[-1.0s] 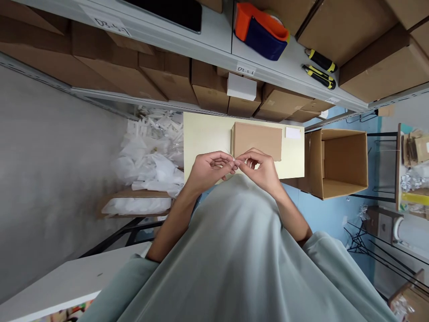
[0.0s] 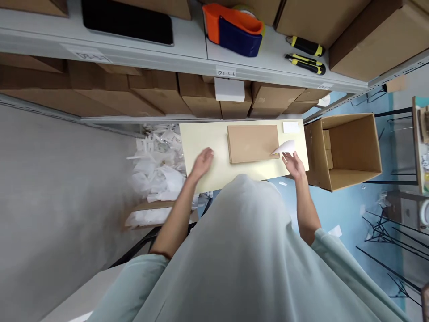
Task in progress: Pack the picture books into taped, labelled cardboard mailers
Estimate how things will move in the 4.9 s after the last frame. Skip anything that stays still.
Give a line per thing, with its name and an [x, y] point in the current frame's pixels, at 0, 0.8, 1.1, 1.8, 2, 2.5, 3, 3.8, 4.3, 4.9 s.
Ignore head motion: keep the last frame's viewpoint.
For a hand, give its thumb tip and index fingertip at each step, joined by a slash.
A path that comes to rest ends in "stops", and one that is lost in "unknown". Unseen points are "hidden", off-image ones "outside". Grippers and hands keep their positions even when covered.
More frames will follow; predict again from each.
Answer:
brown cardboard mailer box: [253, 143] [251, 148] [250, 144] [247, 130] [247, 131] [260, 139] [260, 140] [262, 135] stops
white shipping label: [285, 148] [294, 140] [304, 142] [297, 151] [294, 151] [302, 149] [294, 129] [281, 143] [272, 145] [266, 145]
right hand: [294, 148]/[286, 152] [305, 141]/[294, 136] [317, 141]/[300, 132] [305, 147]/[302, 150] [301, 147]/[301, 151] [309, 144]/[309, 145] [303, 125]/[303, 128] [281, 157]/[284, 156] [289, 146]/[287, 146] [280, 145]/[280, 148]

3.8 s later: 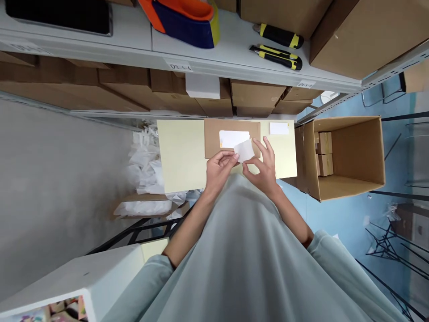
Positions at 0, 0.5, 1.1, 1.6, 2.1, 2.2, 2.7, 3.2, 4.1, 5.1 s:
white shipping label: [244, 150] [232, 152] [231, 151] [236, 139] [237, 139] [237, 139] [236, 139] [233, 140] stops
left hand: [237, 154]/[236, 155] [222, 153]/[217, 156] [218, 148]/[216, 150] [219, 138]/[220, 139] [220, 139]/[222, 140] [220, 139]/[222, 139] [227, 142]/[220, 137] [236, 148]/[232, 133] [211, 145]/[202, 133] [209, 146]/[208, 124]
right hand: [240, 168]/[243, 167] [253, 155]/[253, 154] [249, 151]/[250, 155] [250, 142]/[249, 142] [250, 142]/[249, 143] [250, 142]/[248, 142] [249, 138]/[249, 139] [236, 144]/[237, 131] [253, 142]/[259, 133] [200, 125]/[183, 136]

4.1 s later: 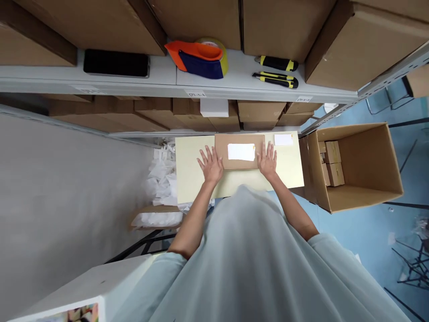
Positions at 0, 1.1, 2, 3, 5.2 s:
orange and blue tape dispenser: [198, 59] [198, 59] [189, 52] [252, 194] [266, 161]
left hand: [220, 157]/[213, 147] [218, 157]/[218, 138] [221, 190]/[223, 180] [243, 204]/[235, 196] unknown
right hand: [259, 153]/[264, 144] [211, 140]/[196, 150] [189, 40]/[206, 50] [254, 202]/[253, 195] [264, 170]/[264, 168]

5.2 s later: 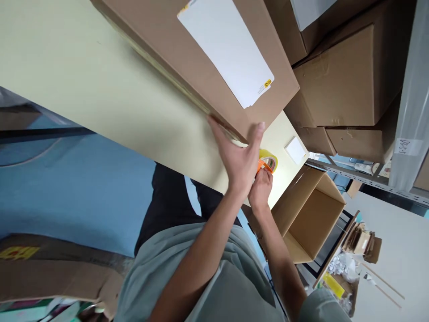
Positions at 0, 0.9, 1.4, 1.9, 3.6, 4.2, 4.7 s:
brown cardboard mailer box: hidden [274, 73] [272, 81] [201, 65] [209, 89] [248, 124] [234, 109]
white shipping label: hidden [260, 74] [260, 80] [184, 46] [191, 70] [234, 112] [220, 98]
orange and blue tape dispenser: [265, 165] [272, 183] [282, 139] [202, 154] [200, 161] [270, 161] [256, 137]
right hand: [250, 173]/[252, 169] [260, 186]/[260, 186] [273, 147]/[271, 144] [203, 168]/[190, 164] [199, 172]/[186, 167] [267, 167]/[259, 159] [250, 148]/[245, 144]

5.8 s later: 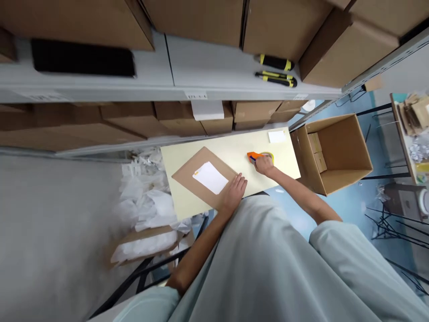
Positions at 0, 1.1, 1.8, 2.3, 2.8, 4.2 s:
brown cardboard mailer box: [206, 177] [225, 167] [224, 165] [220, 174] [241, 165] [310, 170]
orange and blue tape dispenser: [259, 158] [224, 66] stops
left hand: [242, 188]/[250, 183] [228, 167]/[218, 157] [235, 178]/[223, 172] [209, 154]/[198, 149] [209, 158]/[202, 159] [283, 172]/[275, 168]
right hand: [254, 167]/[257, 167] [242, 109]/[239, 97] [242, 177]/[231, 176] [246, 176]/[240, 184] [265, 167]/[261, 160] [323, 182]/[315, 175]

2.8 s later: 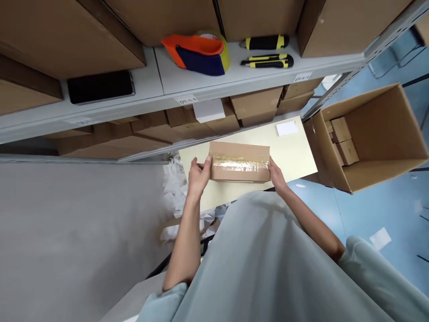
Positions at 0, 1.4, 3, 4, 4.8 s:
brown cardboard mailer box: [239, 162] [318, 165] [364, 117] hidden hidden
left hand: [209, 157]/[206, 158] [285, 169]/[279, 163] [351, 121]/[352, 120] [259, 228]/[261, 209] outside
right hand: [267, 163]/[264, 155] [339, 178]/[329, 169] [357, 133]/[352, 135] [270, 239]/[271, 230] outside/[141, 306]

